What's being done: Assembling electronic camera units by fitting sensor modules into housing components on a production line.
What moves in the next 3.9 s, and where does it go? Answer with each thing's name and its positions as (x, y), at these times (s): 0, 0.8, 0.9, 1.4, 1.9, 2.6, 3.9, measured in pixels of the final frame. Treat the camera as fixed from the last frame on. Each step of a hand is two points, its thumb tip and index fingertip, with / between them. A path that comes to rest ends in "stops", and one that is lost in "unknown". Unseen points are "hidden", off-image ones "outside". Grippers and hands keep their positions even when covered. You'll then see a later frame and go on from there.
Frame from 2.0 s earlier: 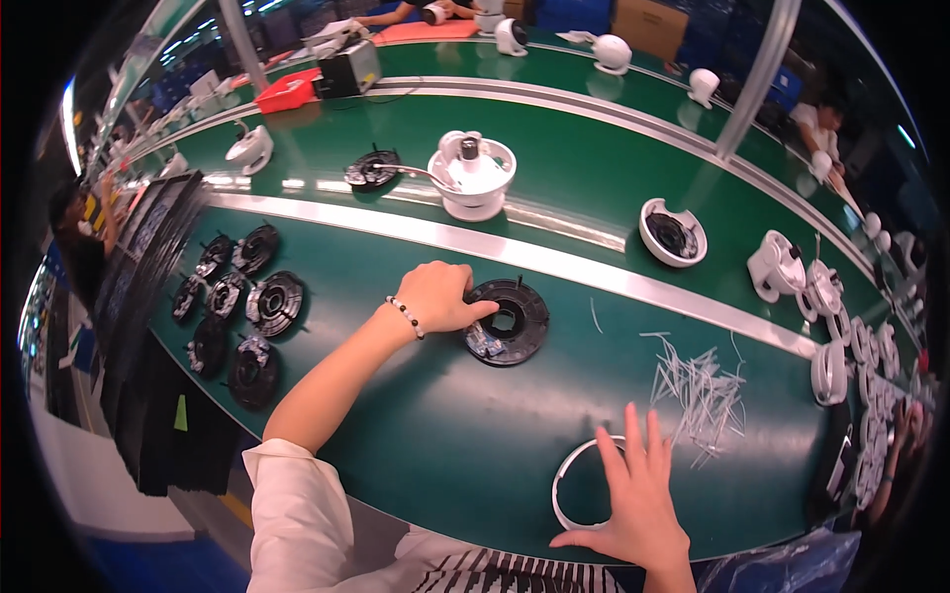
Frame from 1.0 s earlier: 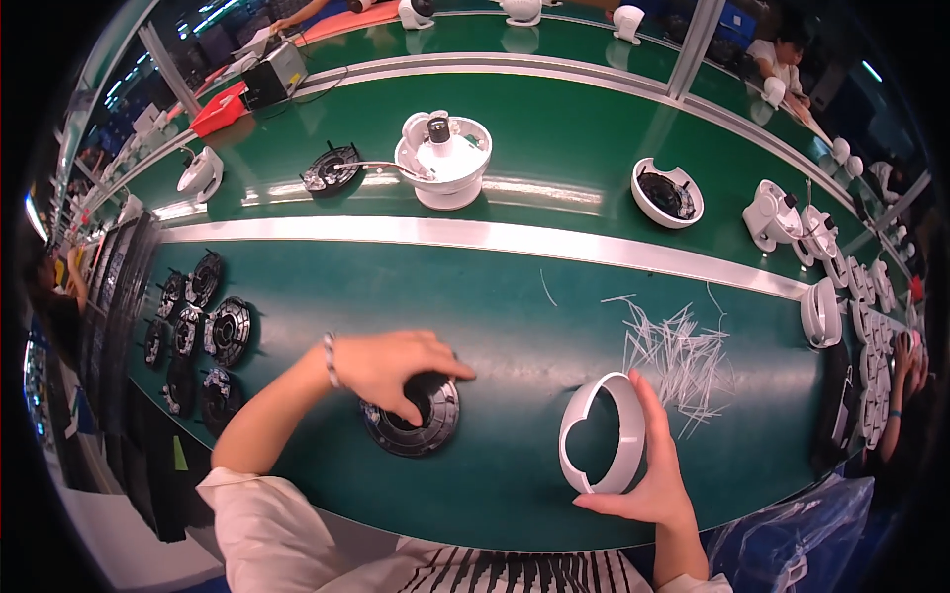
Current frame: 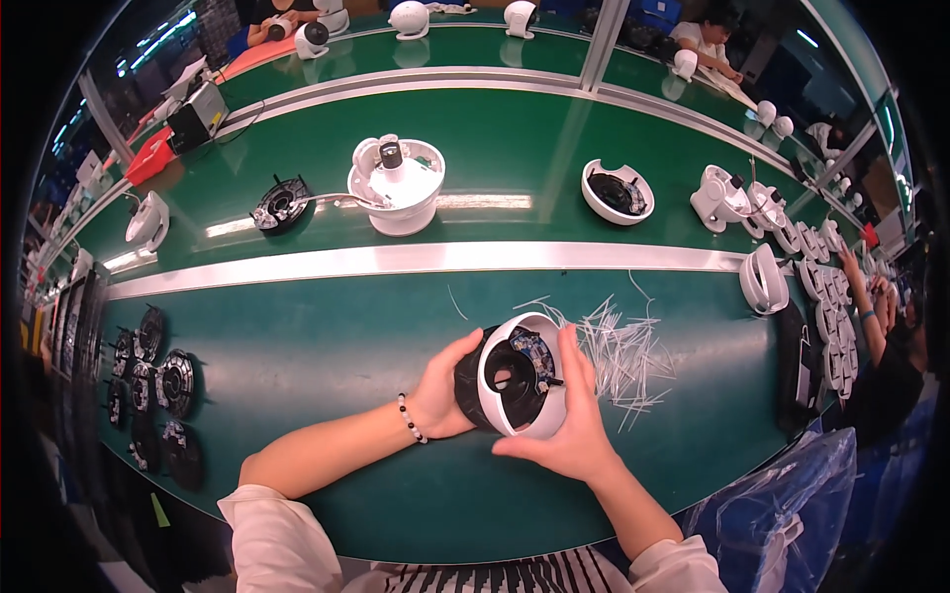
black round sensor module: (508, 380) (536, 398) (537, 388) (523, 376) (517, 368) (610, 211) (641, 203)
white housing ring: (524, 377) (561, 401) (561, 390) (527, 368) (519, 361) (623, 209) (572, 229)
black round sensor module: (281, 205) (281, 205) (281, 205) (281, 205) (281, 205) (281, 205) (470, 184)
left hand: (478, 327)/(530, 337) (484, 350)/(526, 348) (483, 341)/(531, 344) (483, 313)/(551, 345) (499, 345)/(540, 346) (581, 179)/(579, 180) (416, 185)/(407, 180)
right hand: (501, 445)/(581, 329) (502, 466)/(554, 337) (489, 455)/(555, 337) (509, 458)/(569, 330) (490, 435)/(572, 332) (773, 529)/(811, 513) (659, 357)/(673, 356)

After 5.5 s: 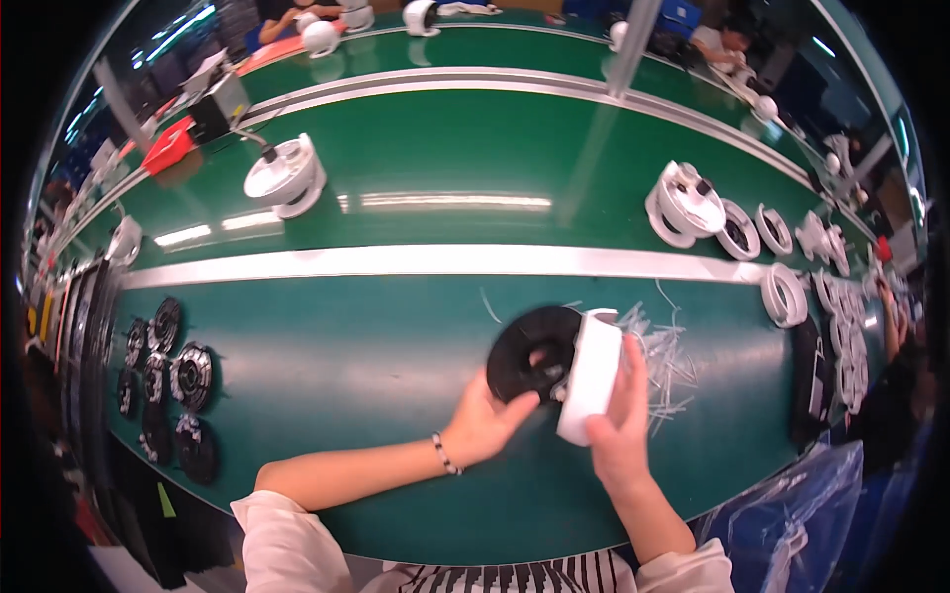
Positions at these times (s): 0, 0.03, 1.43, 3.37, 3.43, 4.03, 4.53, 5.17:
black round sensor module: (534, 356) (530, 373) (553, 385) (597, 180) stops
white housing ring: (591, 377) (575, 379) (548, 390) (596, 182) stops
black round sensor module: (193, 375) (193, 375) (193, 375) (221, 361) (242, 362) (369, 337) (367, 326) (387, 378)
white housing ring: (785, 294) (785, 294) (785, 294) hidden (650, 334) (370, 447) (370, 447) (344, 378)
left hand: (534, 394)/(525, 343) (545, 412)/(539, 358) (523, 364)/(566, 356) (239, 357)/(223, 318) (265, 356)/(244, 314) (355, 328)/(354, 317) (366, 359)/(348, 319) (386, 439)/(367, 352)
right hand: (582, 427)/(637, 336) (562, 430)/(626, 338) (506, 449)/(608, 337) unknown

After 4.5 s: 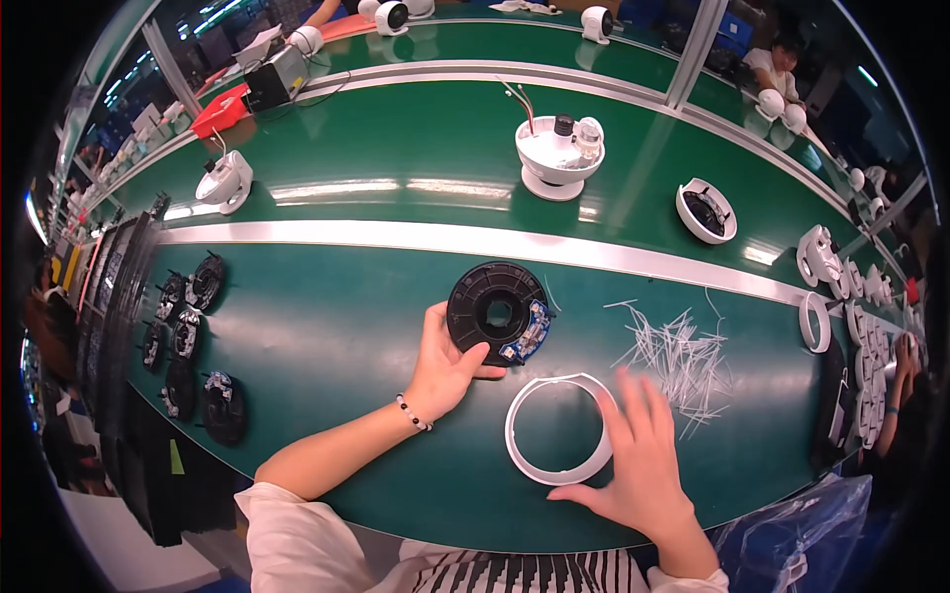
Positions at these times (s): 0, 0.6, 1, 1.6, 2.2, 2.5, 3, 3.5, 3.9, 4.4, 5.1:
black round sensor module: (499, 313) (517, 365) (443, 382) (384, 379) (423, 298) (438, 184) (455, 159) stops
white housing ring: (560, 428) (527, 367) (445, 384) (386, 384) (426, 299) (438, 186) (455, 161) stops
black round sensor module: (224, 406) (224, 406) (224, 406) (224, 406) (224, 406) (224, 406) (224, 406) (151, 351) (269, 292) (272, 319) (313, 321)
white housing ring: (813, 322) (813, 322) (813, 322) (813, 322) (813, 322) (813, 322) (807, 315) (468, 158) (315, 426) (323, 395) (366, 365)
left hand: (486, 345)/(469, 302) (510, 428)/(502, 340) (419, 323)/(493, 345) (362, 311)/(455, 341) (396, 264)/(440, 256) (413, 168)/(420, 165) (269, 234)/(263, 210) (189, 367)/(184, 332) (276, 360)/(286, 333) (286, 316)/(279, 284) (318, 314)/(322, 305)
right hand: (560, 488)/(590, 418) (498, 429)/(612, 331) (443, 454)/(538, 326) (401, 450)/(435, 319) (424, 399)/(505, 294) (746, 315)/(779, 298) (801, 311)/(803, 313) (568, 285)/(579, 263) (382, 426)/(394, 423) (327, 466)/(332, 450) (365, 438)/(374, 322)

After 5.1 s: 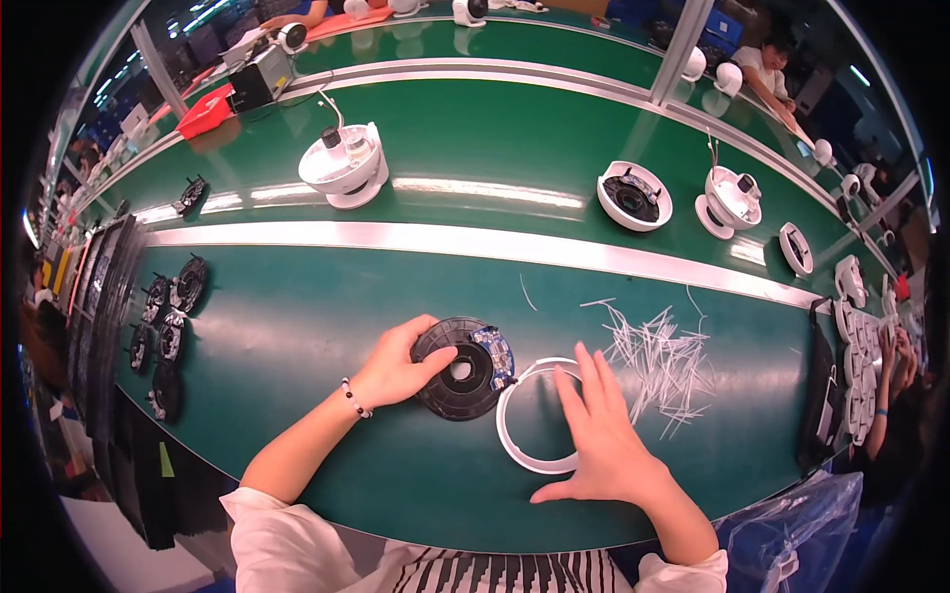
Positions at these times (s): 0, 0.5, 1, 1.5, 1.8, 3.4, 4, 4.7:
black round sensor module: (462, 368) (511, 372) (565, 385) (571, 379) (571, 380) (759, 243) stops
white housing ring: (546, 415) (583, 386) (587, 383) (572, 382) (570, 383) (757, 244) stops
white housing ring: hidden hidden hidden hidden hidden outside (771, 590) (772, 582)
left hand: (453, 355)/(448, 341) (507, 357)/(508, 336) (534, 333)/(590, 347) (509, 301)/(591, 333) (532, 330)/(583, 343) unknown
right hand: (542, 491)/(561, 369) (563, 435)/(616, 339) (547, 438)/(634, 328) (530, 438)/(632, 326) (538, 444)/(620, 321) outside (799, 592)/(788, 586) outside

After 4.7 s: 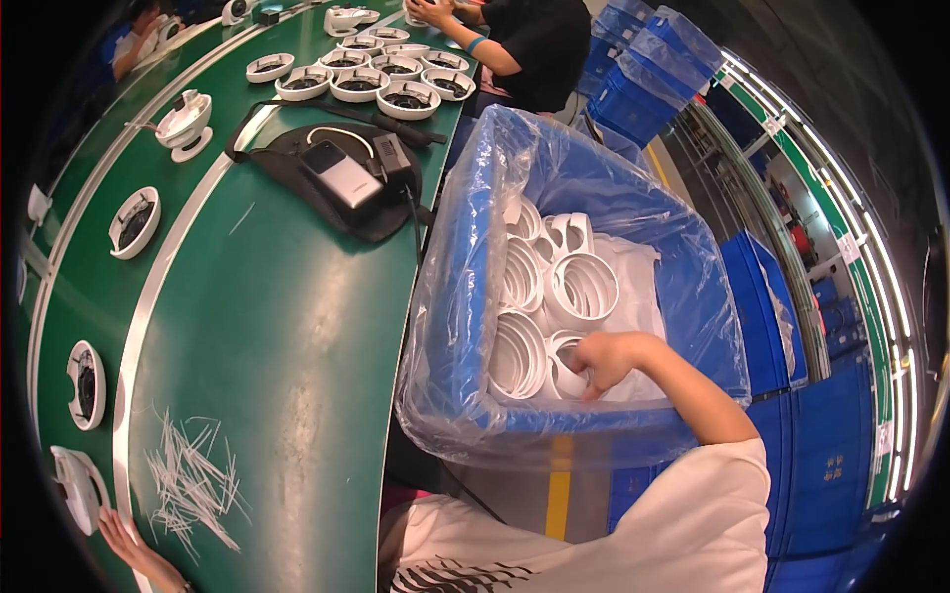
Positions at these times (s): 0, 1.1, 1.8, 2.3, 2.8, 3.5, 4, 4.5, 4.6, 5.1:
stack of white housing rings: (570, 365) (599, 343) (193, 246) (303, 208) (313, 219) (301, 226) (294, 255) (246, 180) (246, 176) (237, 180)
left hand: (116, 530)/(100, 515) (128, 525)/(102, 508) (153, 533)/(114, 516) (149, 533)/(111, 515) (200, 362)/(159, 291) (298, 260)/(298, 246) (303, 324)/(297, 302) (240, 231)/(249, 226) (246, 228)/(251, 208) (274, 370)/(266, 299)
right hand: (585, 397)/(586, 380) (609, 373)/(605, 345) (251, 160)/(214, 192) (355, 186)/(309, 182) (365, 203)/(330, 210) (386, 258)/(392, 242) (385, 264)/(375, 241) (317, 287)/(341, 236) (302, 295)/(332, 237) (320, 367)/(365, 284)

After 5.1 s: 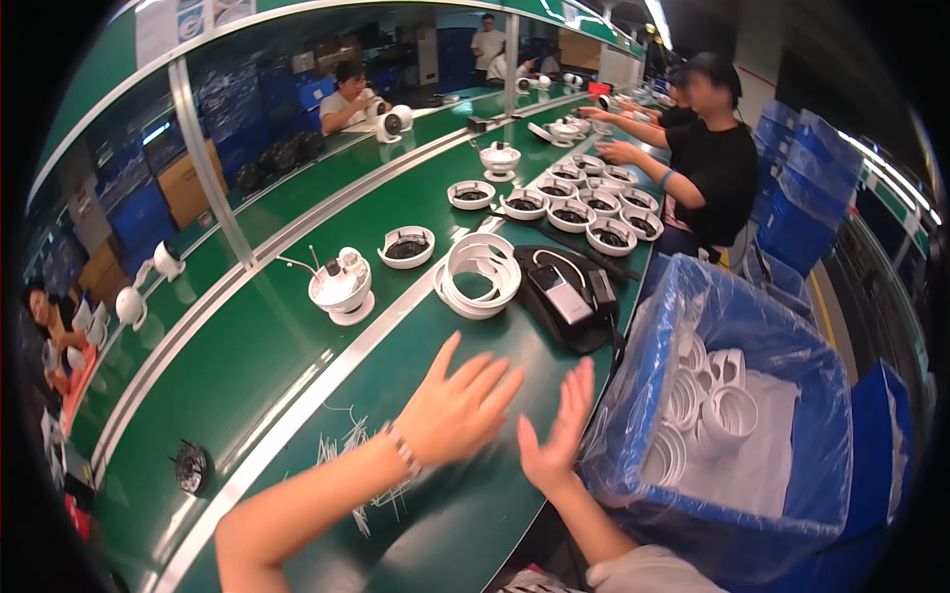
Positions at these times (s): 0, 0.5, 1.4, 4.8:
stack of white housing rings: (727, 418) (727, 418) (726, 410) (541, 367)
black round sensor module: (190, 467) (190, 467) (214, 445) hidden
left hand: (495, 416)/(512, 369) (301, 486)/(307, 440) (211, 443)/(181, 426) unknown
right hand: (528, 423)/(577, 377) (757, 430)/(762, 399) (692, 457)/(705, 418) (561, 332)/(573, 311)

